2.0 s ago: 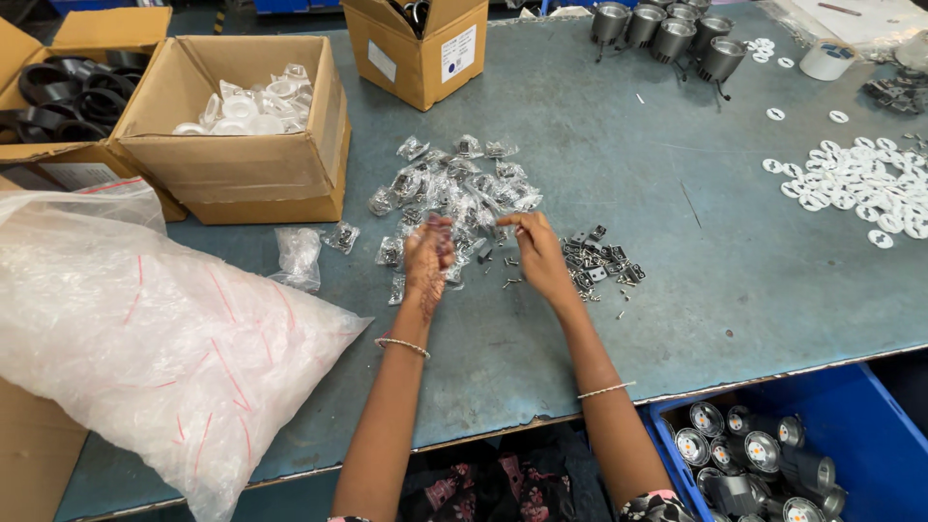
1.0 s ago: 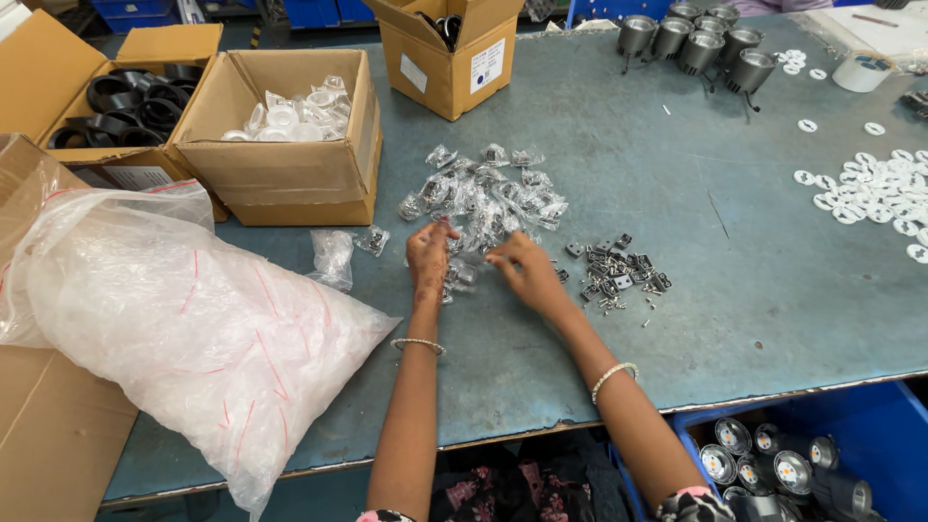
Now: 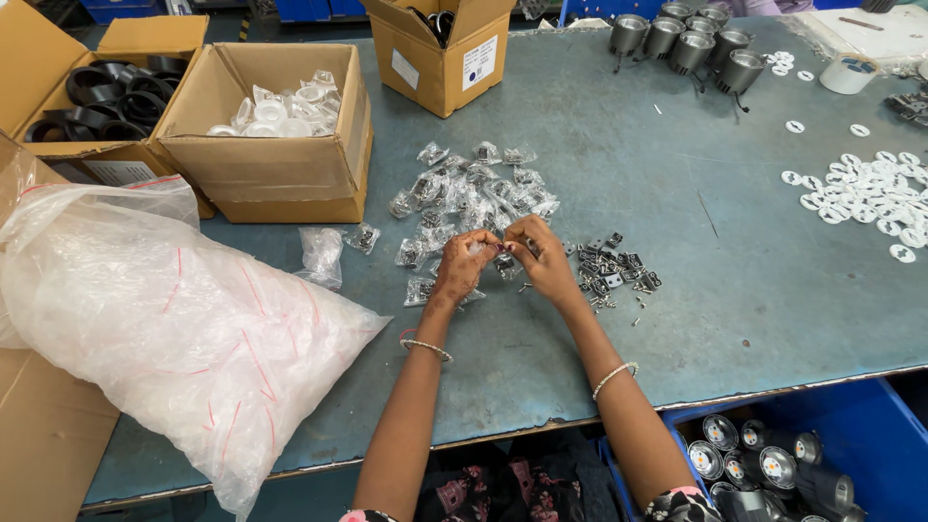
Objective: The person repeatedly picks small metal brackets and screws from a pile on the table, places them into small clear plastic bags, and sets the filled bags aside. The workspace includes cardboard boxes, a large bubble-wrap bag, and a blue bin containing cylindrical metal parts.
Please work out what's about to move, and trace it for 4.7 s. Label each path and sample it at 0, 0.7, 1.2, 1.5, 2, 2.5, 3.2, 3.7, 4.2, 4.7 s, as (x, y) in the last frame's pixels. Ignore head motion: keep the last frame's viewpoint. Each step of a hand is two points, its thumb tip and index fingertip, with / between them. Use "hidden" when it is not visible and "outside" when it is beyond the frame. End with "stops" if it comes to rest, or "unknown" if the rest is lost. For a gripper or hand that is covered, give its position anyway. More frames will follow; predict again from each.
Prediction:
small clear bag of brackets and screws: (505, 262) (506, 262) (506, 264) (513, 252) (590, 249) (535, 249) (566, 245) (574, 243) (583, 225) (580, 237)
left hand: (497, 249)/(498, 250) (501, 248)/(501, 243) (499, 248)/(498, 256) (495, 236)/(502, 241) (461, 219)/(466, 222) (515, 247)/(524, 237) (520, 264)/(523, 254) (518, 268)/(520, 258) stops
right hand: (507, 247)/(509, 241) (511, 243)/(509, 241) (511, 249)/(510, 243) (528, 228)/(527, 231) (595, 211)/(592, 214) (544, 237)/(542, 250) (576, 237)/(572, 230) (588, 230)/(586, 225) (593, 226)/(588, 223) (590, 229)/(594, 229)

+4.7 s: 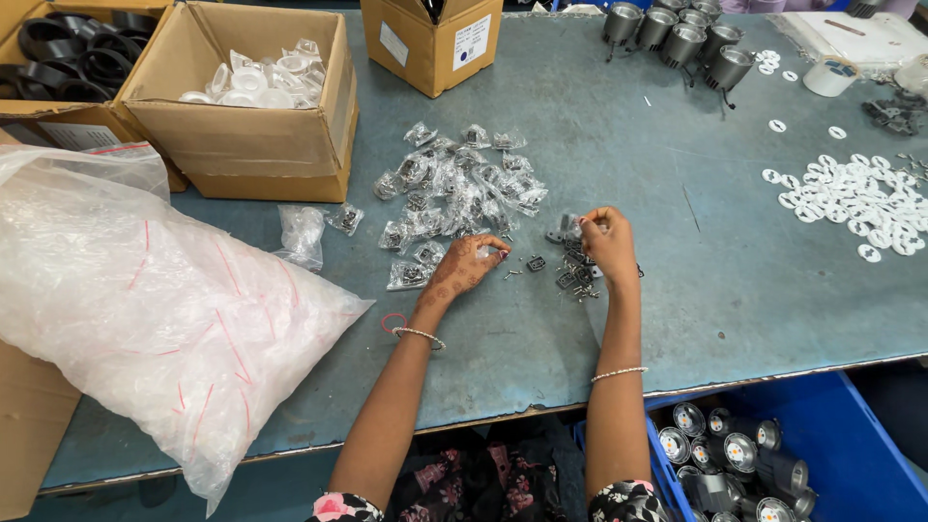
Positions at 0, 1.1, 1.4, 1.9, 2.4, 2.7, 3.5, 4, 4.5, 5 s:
small clear bag of brackets and screws: (570, 228) (542, 244) (544, 239) (539, 252) (534, 259) (533, 254) (501, 257) hidden hidden hidden
small empty clear bag: hidden hidden hidden hidden hidden hidden hidden (544, 325) (544, 325) (504, 262)
left hand: (506, 256)/(508, 251) (507, 249)/(507, 246) (510, 250)/(510, 245) (524, 252)/(524, 244) (521, 253)/(519, 250) (524, 252)/(521, 249) (490, 227)/(504, 236) (485, 229)/(515, 214) (457, 223)/(464, 250) (491, 225)/(504, 243)
right hand: (581, 219)/(585, 220) (552, 261)/(546, 239) (550, 245)/(547, 233) (546, 242)/(547, 248) (536, 249)/(537, 252) (535, 247)/(534, 245) (507, 251)/(506, 253) (478, 226)/(487, 212) (538, 290)/(548, 276) (520, 272)/(520, 263)

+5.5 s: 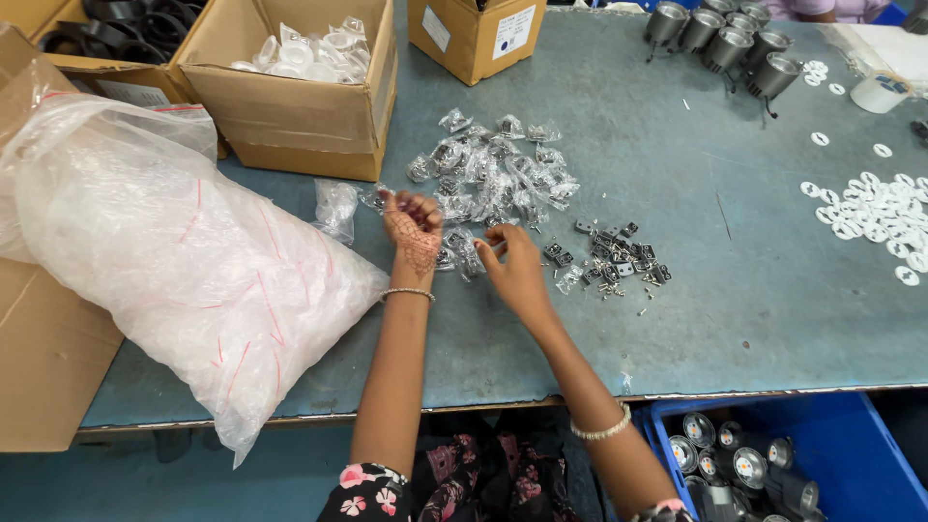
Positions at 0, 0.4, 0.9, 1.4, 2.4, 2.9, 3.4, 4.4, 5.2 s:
small clear bag of brackets and screws: (470, 261) (470, 264) (522, 247) (529, 241) (536, 230) (538, 233) (536, 215) (585, 227) (531, 227)
left hand: (379, 185)/(405, 205) (453, 196)/(459, 213) (506, 227)/(503, 226) (512, 231)/(510, 236) (524, 226)/(524, 220) (521, 225)/(519, 227) (500, 203)/(508, 203) (509, 215)/(513, 226) (510, 206)/(518, 231)
right hand: (480, 247)/(489, 238) (485, 248)/(487, 249) (514, 235)/(514, 227) (523, 236)/(522, 233) (534, 221)/(535, 218) (535, 224)/(536, 218) (550, 205)/(547, 199) (589, 217)/(591, 216) (535, 216)/(542, 217)

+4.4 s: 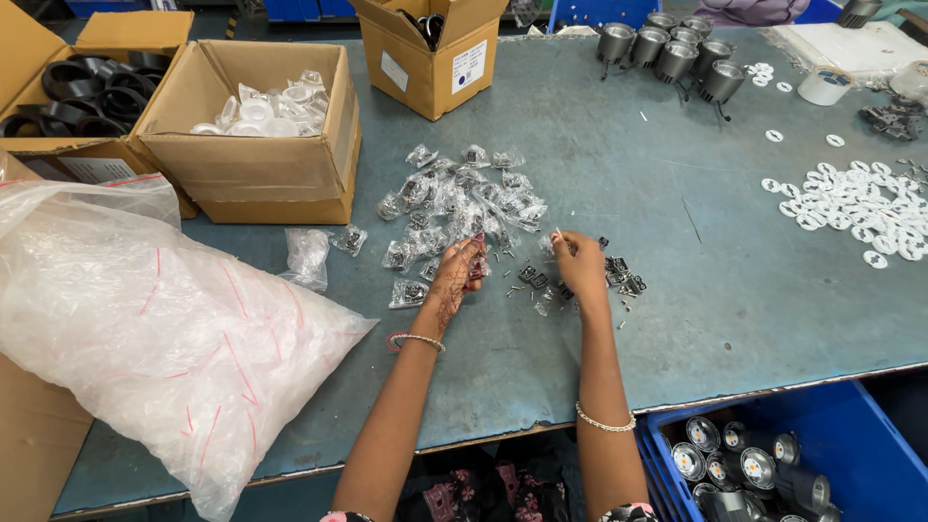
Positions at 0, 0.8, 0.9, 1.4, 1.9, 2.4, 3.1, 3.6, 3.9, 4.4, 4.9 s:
small clear bag of brackets and screws: (550, 246) (494, 254) (485, 268) hidden hidden hidden hidden hidden hidden hidden hidden
small clear bag of brackets and screws: hidden hidden hidden (492, 230) (487, 242) (484, 251) (491, 259) (486, 234) (568, 226) (499, 244) (543, 242)
left hand: (477, 241)/(483, 251) (476, 233)/(487, 256) (474, 234)/(489, 253) (464, 229)/(460, 230) (481, 242)/(484, 237) (474, 242)/(474, 244) (482, 251)/(483, 247) (460, 232)/(466, 234) (444, 222)/(449, 223) (486, 237)/(490, 236) (500, 250)/(501, 239)
right hand: (555, 235)/(558, 233) (499, 242)/(506, 241) (480, 257)/(483, 250) (486, 240)/(506, 226) (497, 234)/(493, 232) (500, 241)/(493, 239) (490, 248)/(491, 246) (517, 219)/(516, 218) (564, 205)/(568, 207) (510, 229)/(517, 245) (551, 223)/(555, 229)

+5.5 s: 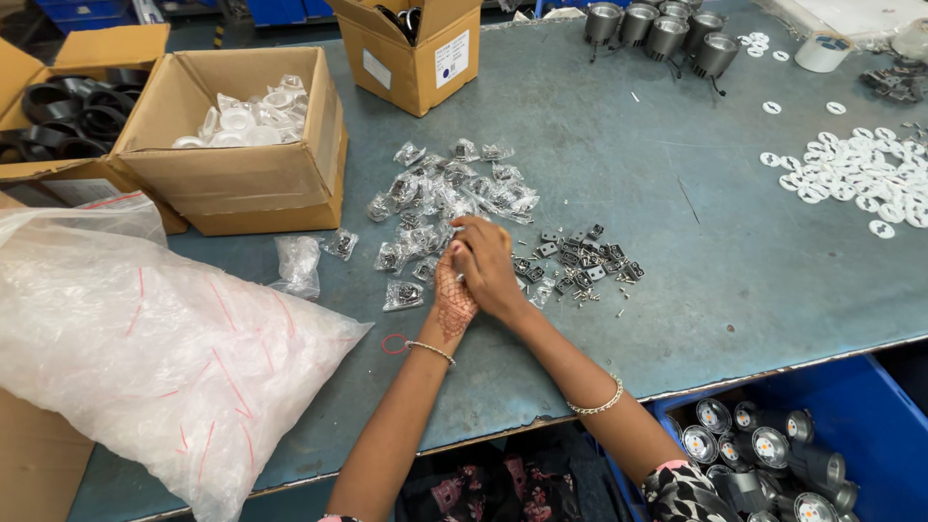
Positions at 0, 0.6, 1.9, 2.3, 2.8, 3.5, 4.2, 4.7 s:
small empty clear bag: (541, 291) (541, 291) (539, 296) (539, 292) (565, 265) (507, 260) (450, 255) hidden
left hand: (457, 239)/(473, 230) (466, 240)/(487, 226) (419, 218)/(440, 232) (421, 222)/(440, 237) (423, 223)/(443, 239) (428, 223)/(430, 245) (441, 240)/(446, 237) (412, 232)/(428, 252)
right hand: (460, 247)/(455, 243) (474, 223)/(480, 206) (533, 308)/(526, 292) (524, 305)/(526, 288) (560, 261)/(555, 263) (518, 309)/(519, 302) (436, 276)/(436, 257) (433, 275)/(426, 264)

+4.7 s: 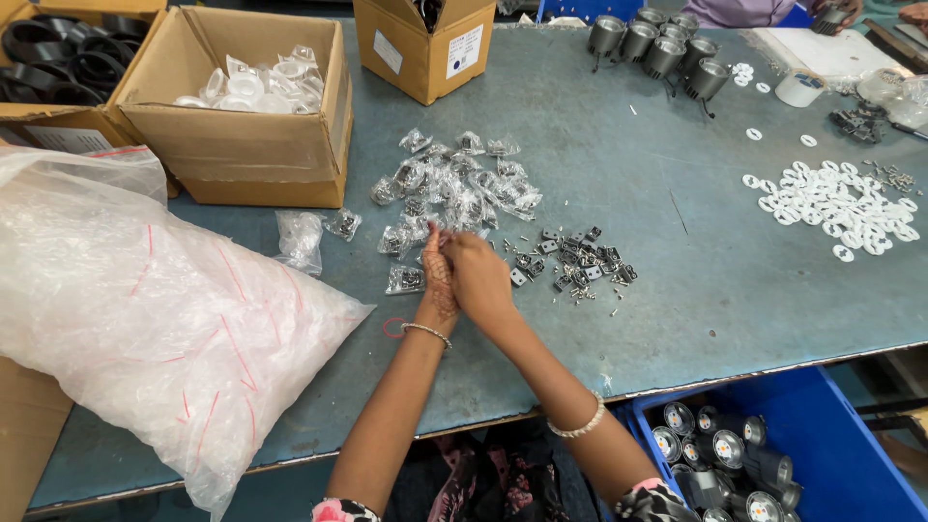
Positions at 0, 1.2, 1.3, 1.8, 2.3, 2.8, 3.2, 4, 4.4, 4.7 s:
small clear bag of brackets and screws: hidden (465, 226) (481, 227) (492, 235) (490, 217) (491, 246) (486, 245) (521, 234) (552, 233) (551, 227)
left hand: (427, 222)/(442, 243) (443, 207)/(454, 218) (449, 211)/(449, 213) (471, 230)/(475, 230) (469, 230)/(472, 236) (483, 237)/(481, 236) (476, 237)/(476, 236) (483, 233)/(489, 241) (488, 239)/(490, 251) (476, 232)/(482, 241)
right hand: (454, 264)/(446, 254) (471, 213)/(476, 210) (484, 213)/(484, 213) (500, 216)/(493, 223) (511, 207)/(507, 216) (493, 231)/(490, 232) (486, 234)/(488, 229) (537, 208)/(538, 208) (554, 216)/(555, 216) (552, 221)/(555, 220)

